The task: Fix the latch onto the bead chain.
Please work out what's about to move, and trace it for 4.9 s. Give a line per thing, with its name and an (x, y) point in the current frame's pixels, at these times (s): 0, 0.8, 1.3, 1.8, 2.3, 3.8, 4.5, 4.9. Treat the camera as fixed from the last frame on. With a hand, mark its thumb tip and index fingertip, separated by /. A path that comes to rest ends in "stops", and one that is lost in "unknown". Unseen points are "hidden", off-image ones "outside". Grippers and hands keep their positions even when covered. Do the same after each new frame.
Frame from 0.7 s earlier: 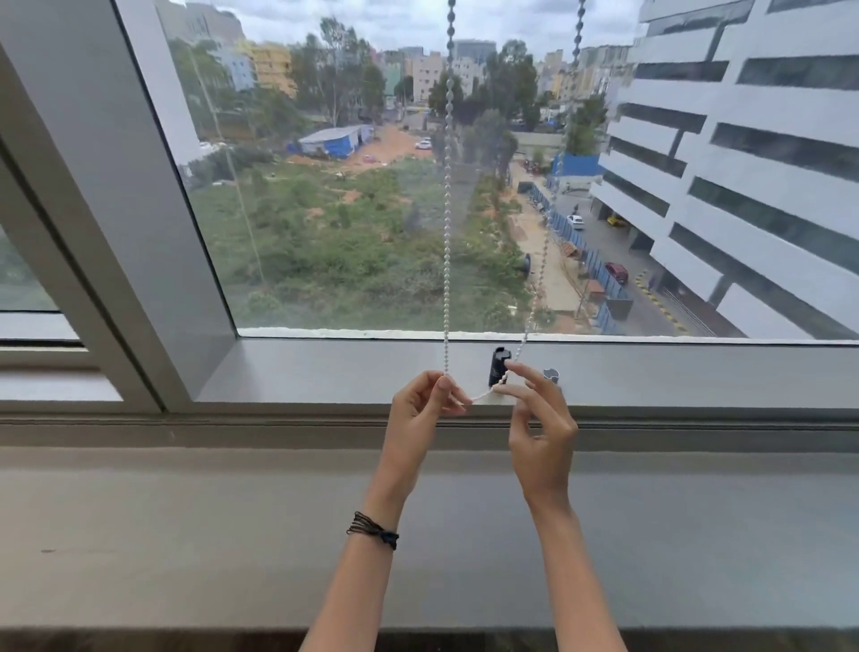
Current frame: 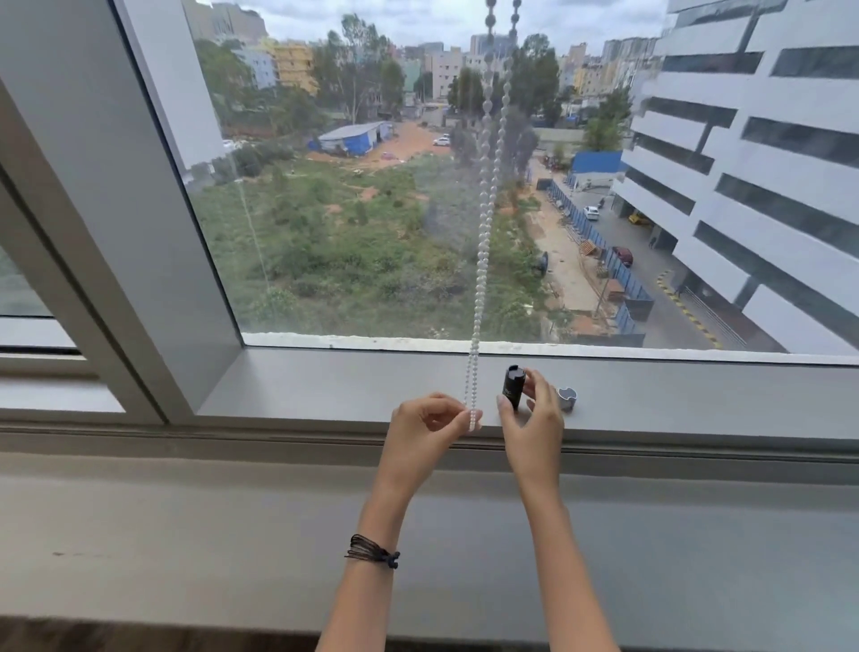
white bead chain: (485, 229) (486, 224) (483, 222) (492, 223) (503, 224) (515, 216) (506, 215) (509, 220)
black latch body: (513, 386) (494, 394) (466, 409) (460, 416) (459, 406) stops
small grey latch cap: (566, 399) (566, 399) (566, 399) (566, 399) (566, 399) (560, 398) (465, 371) (465, 385)
left hand: (478, 413)/(478, 428) (486, 405)/(473, 362) (473, 409)/(462, 361) (469, 415)/(466, 362) (475, 418)/(469, 368) (482, 417)/(471, 370) (476, 411)/(473, 366) (477, 412)/(483, 379)
right hand: (500, 395)/(522, 369) (489, 403)/(484, 383) (460, 413)/(455, 401) (458, 422)/(450, 409) (453, 417)/(457, 400) (552, 391)/(552, 381) (477, 376)/(473, 356) (472, 388)/(462, 368)

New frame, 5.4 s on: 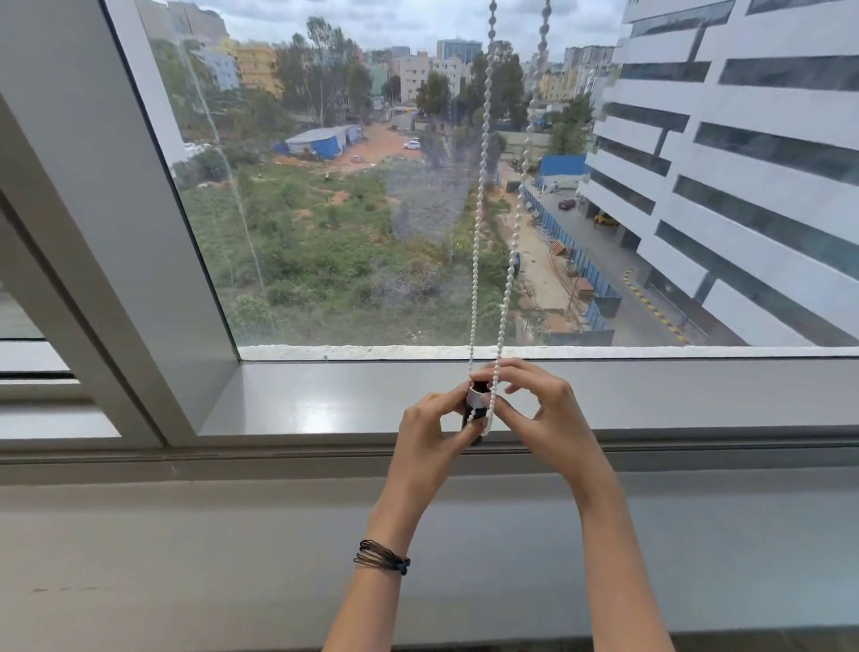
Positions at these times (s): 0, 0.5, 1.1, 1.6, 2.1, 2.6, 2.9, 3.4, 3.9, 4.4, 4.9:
white bead chain: (515, 229) (514, 227) (510, 227) (502, 231) (505, 231) (497, 231) (484, 231) (486, 231) (494, 237) (484, 248) (478, 253)
black latch body: (475, 411) (473, 409) (467, 412) (462, 414) (465, 410) (470, 408) (465, 407) (474, 454) (470, 465) (462, 470) (455, 475)
small grey latch cap: (479, 395) (480, 389) (475, 390) (474, 390) (480, 391) (486, 395) (478, 393) (472, 427) (470, 437) (465, 443) (457, 448)
left hand: (488, 417)/(492, 385) (491, 417)/(491, 370) (481, 419)/(489, 379) (481, 416)/(488, 373) (474, 408)/(455, 343) (463, 410)/(458, 342) (457, 411)/(455, 344) (474, 429)/(466, 362) (465, 442)/(479, 418) (461, 449)/(470, 431) (455, 453)/(461, 437)
right hand: (484, 397)/(470, 376) (475, 394)/(483, 384) (469, 397)/(482, 389) (479, 394)/(485, 393) (481, 392)/(491, 391) (478, 397)/(489, 394) (470, 398)/(485, 397) (468, 419)/(473, 421) (479, 431)/(474, 437) (473, 445)/(473, 439) (465, 457)/(466, 442)

